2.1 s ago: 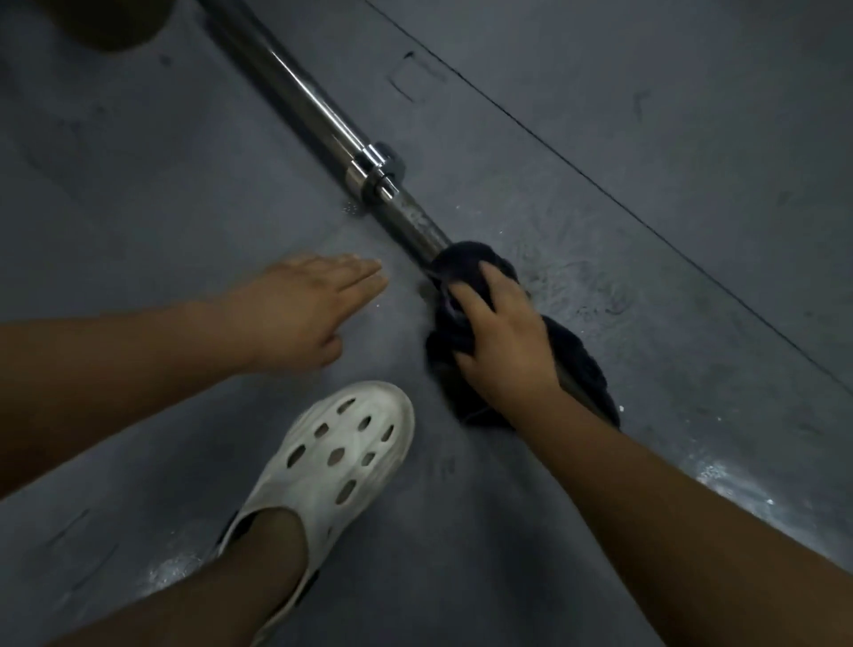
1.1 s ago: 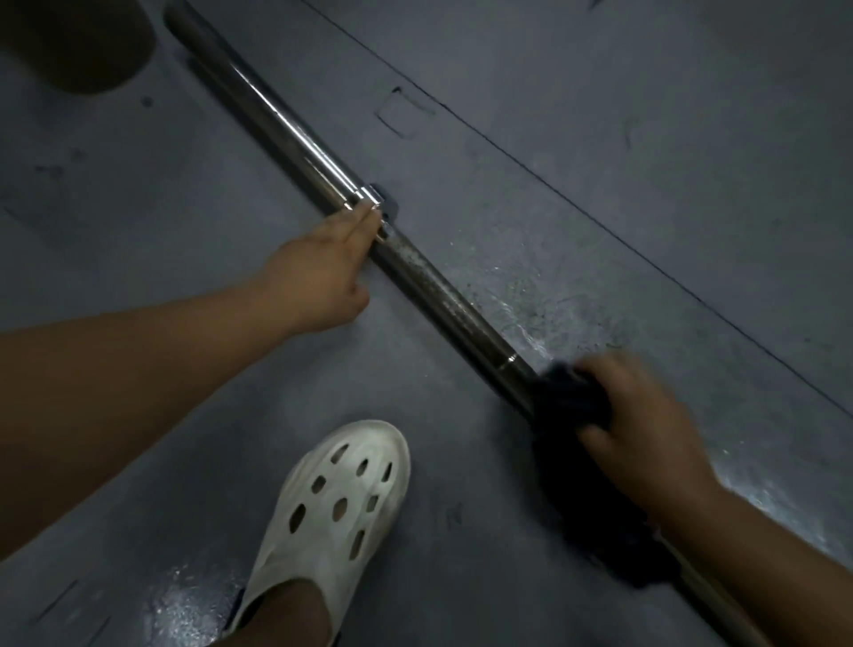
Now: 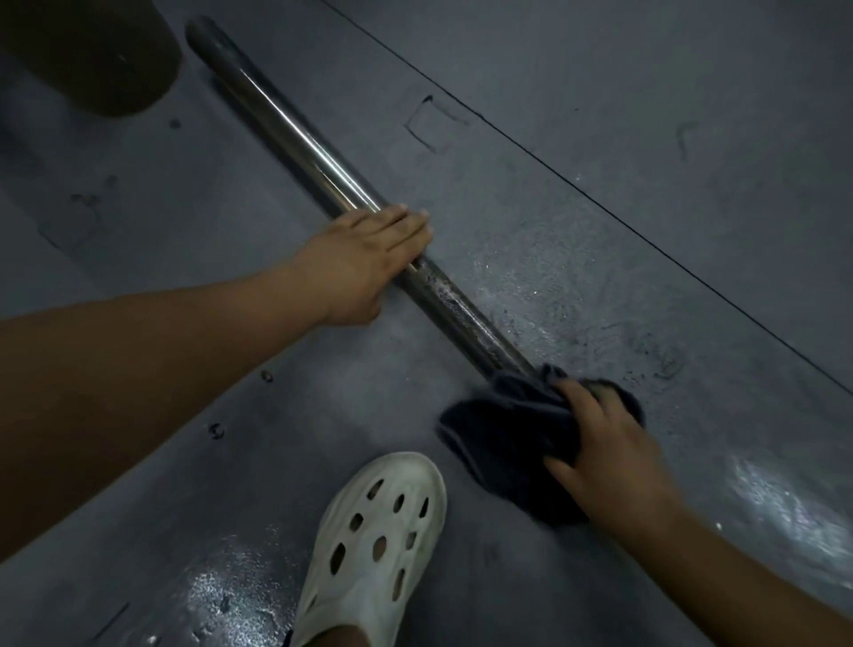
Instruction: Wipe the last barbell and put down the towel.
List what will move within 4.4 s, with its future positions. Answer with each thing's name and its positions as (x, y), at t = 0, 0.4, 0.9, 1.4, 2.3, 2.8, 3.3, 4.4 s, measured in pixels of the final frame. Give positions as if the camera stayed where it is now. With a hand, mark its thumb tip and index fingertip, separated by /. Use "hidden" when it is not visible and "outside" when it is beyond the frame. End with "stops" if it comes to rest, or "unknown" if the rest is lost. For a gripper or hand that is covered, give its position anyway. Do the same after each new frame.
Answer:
dark blue towel: (526, 443) (414, 372) (455, 422) (548, 562) outside outside outside outside
long barbell with dark grips: (500, 358) (438, 333) (464, 400) outside outside outside outside outside
left hand: (374, 296)/(429, 221) (344, 321)/(371, 260) (391, 371)/(389, 328) (478, 553)/(527, 492) outside outside outside outside
right hand: (541, 452)/(552, 376) (400, 316)/(421, 249) (445, 408)/(461, 337) (538, 582)/(563, 493) outside outside outside outside

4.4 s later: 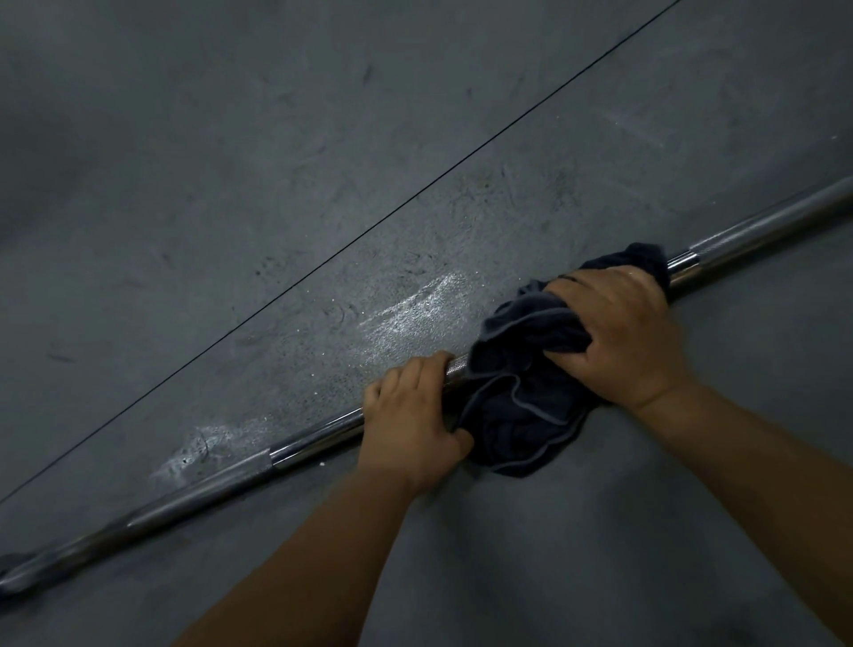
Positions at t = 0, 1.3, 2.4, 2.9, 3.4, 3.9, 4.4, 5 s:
dark blue towel: (536, 374) (710, 277) (682, 259) (788, 237) outside (821, 220) (802, 220) outside
long barbell with dark grips: (453, 371) (458, 375) (511, 333) (541, 318) (570, 304) (479, 389) (469, 390) (553, 548)
left hand: (467, 431)/(450, 353) (584, 395)/(555, 292) (645, 299)/(590, 295) unknown
right hand: (536, 321)/(555, 286) (778, 217)/(777, 185) (664, 266)/(659, 217) unknown

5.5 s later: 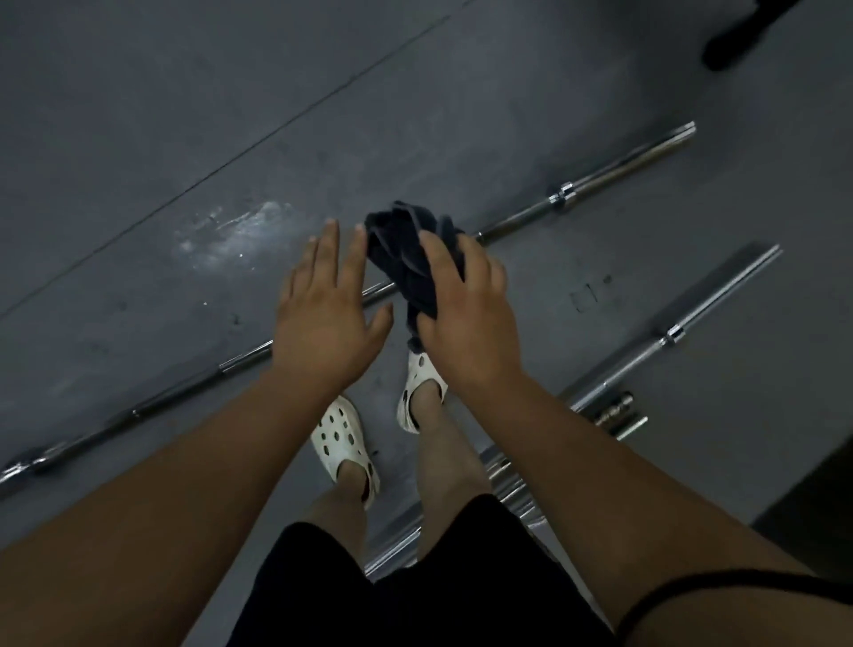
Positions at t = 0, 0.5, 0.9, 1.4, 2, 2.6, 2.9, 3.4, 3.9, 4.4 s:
dark blue towel: (409, 256) (412, 305) (278, 239) (265, 231) (537, 431) (643, 598) outside (519, 634) (353, 394) (337, 340)
left hand: (387, 302)/(352, 226) (347, 316)/(302, 234) (219, 285)/(111, 195) (116, 324)/outside (430, 483)/(390, 408) (573, 643)/(555, 613) outside outside (311, 411)/(279, 384) (289, 366)/(258, 340)
right hand: (423, 312)/(429, 237) (423, 332)/(428, 258) (313, 273)/(268, 169) (345, 287)/(239, 51) (561, 455)/(566, 366) (650, 603)/(682, 566) outside (536, 630)/(527, 604) (370, 404)/(348, 369) (333, 339)/(314, 303)

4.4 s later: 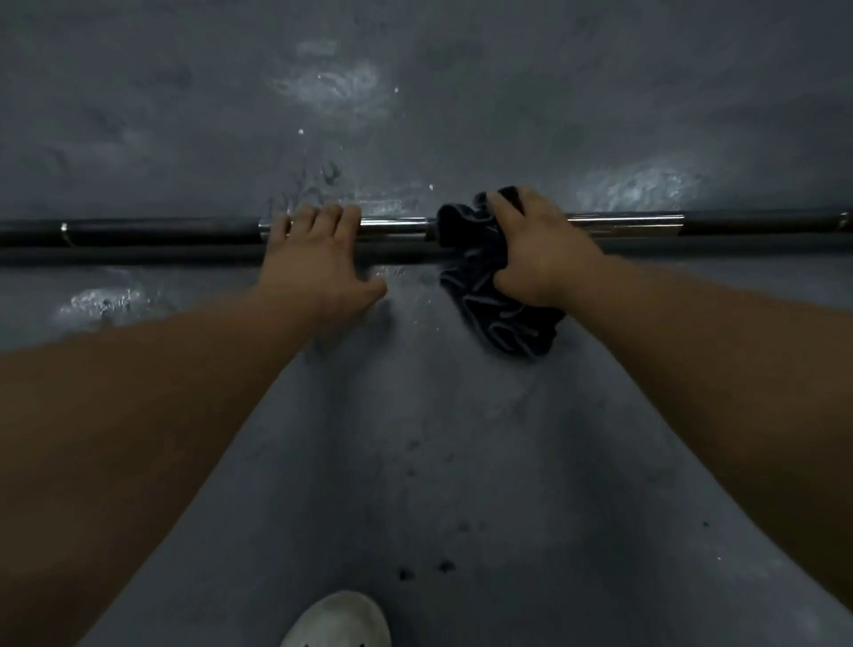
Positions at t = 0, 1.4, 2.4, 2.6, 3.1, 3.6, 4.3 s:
dark blue towel: (490, 277) hidden outside outside outside outside outside
long barbell with dark grips: (453, 229) hidden outside outside (480, 551) (481, 643) outside

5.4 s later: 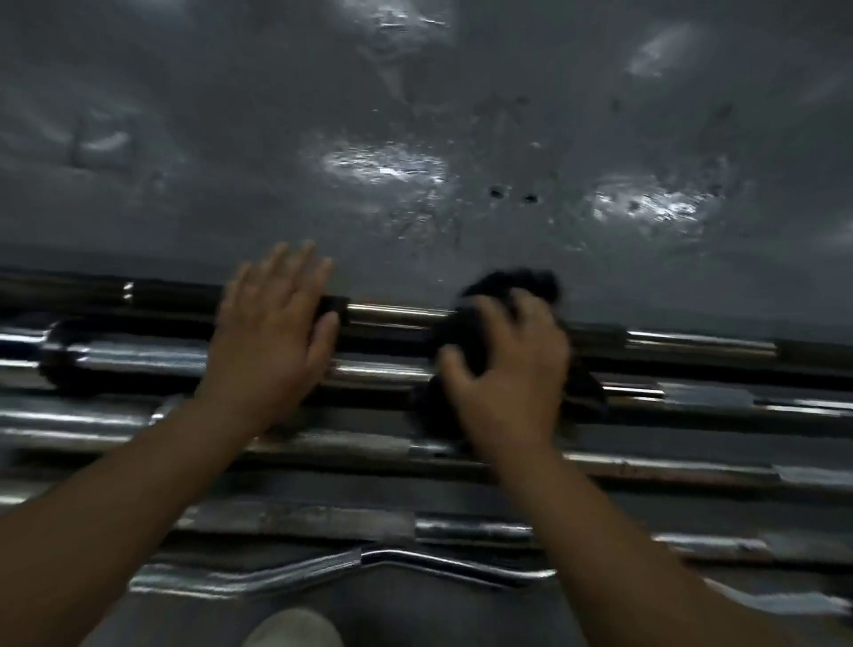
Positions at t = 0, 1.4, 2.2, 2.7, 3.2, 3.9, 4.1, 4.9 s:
dark blue towel: (496, 347) (118, 352) (57, 345) (232, 401) (173, 514) (118, 487) outside (110, 561)
left hand: (329, 316)/(319, 260) outside outside (154, 563)/(102, 509) outside/(86, 570) (44, 623)/outside (37, 631)/outside outside
right hand: (441, 351)/(466, 305) (111, 345)/(111, 318) (88, 369)/(62, 349) (170, 507)/(148, 447) outside/(97, 592) (91, 618)/(83, 558) outside (180, 614)/(197, 547)

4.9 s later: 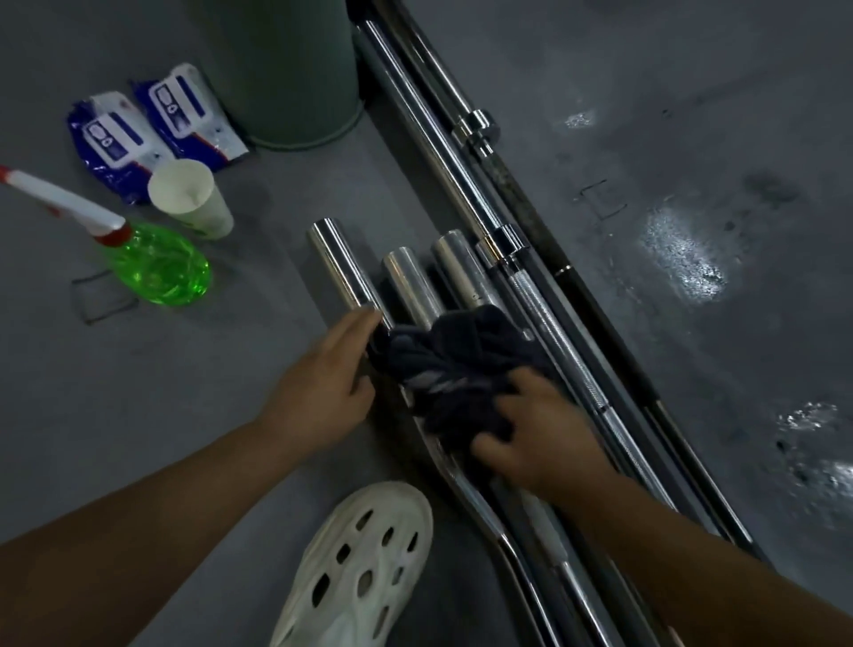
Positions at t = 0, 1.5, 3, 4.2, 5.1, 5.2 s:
dark blue towel: (464, 370) (703, 531) outside outside outside outside
left hand: (364, 381)/(376, 310) (641, 416)/(653, 391) outside outside outside outside
right hand: (475, 435)/(489, 414) (642, 548)/(649, 553) outside outside outside outside

